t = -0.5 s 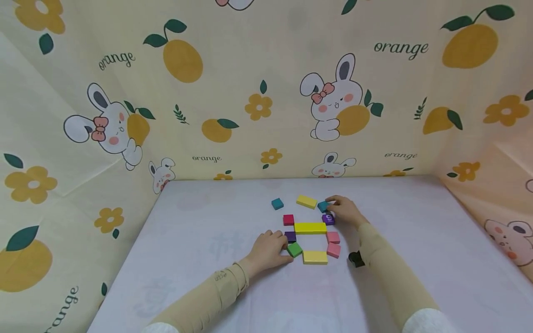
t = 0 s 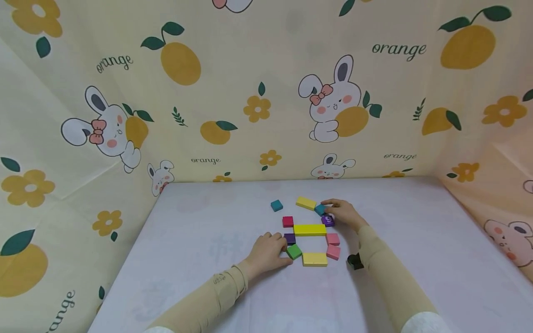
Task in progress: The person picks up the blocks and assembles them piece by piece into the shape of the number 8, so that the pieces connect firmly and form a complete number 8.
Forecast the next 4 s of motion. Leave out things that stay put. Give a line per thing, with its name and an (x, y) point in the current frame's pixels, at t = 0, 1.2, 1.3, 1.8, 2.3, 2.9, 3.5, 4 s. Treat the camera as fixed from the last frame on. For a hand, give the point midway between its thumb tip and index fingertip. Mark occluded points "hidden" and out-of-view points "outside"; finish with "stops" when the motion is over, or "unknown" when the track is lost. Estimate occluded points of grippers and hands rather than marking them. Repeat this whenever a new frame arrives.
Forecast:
teal square block: (277, 205) (277, 205) (277, 205) (277, 205) (277, 205) (281, 206) (284, 208) (287, 209)
left hand: (293, 257) (286, 240) (286, 234) (280, 212) (278, 208) (281, 207) (286, 207) (288, 207)

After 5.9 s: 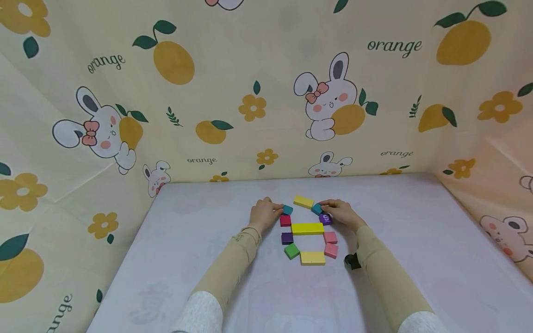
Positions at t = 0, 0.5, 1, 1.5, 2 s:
right hand: (325, 205) (325, 204) (321, 200) (313, 201) (312, 201)

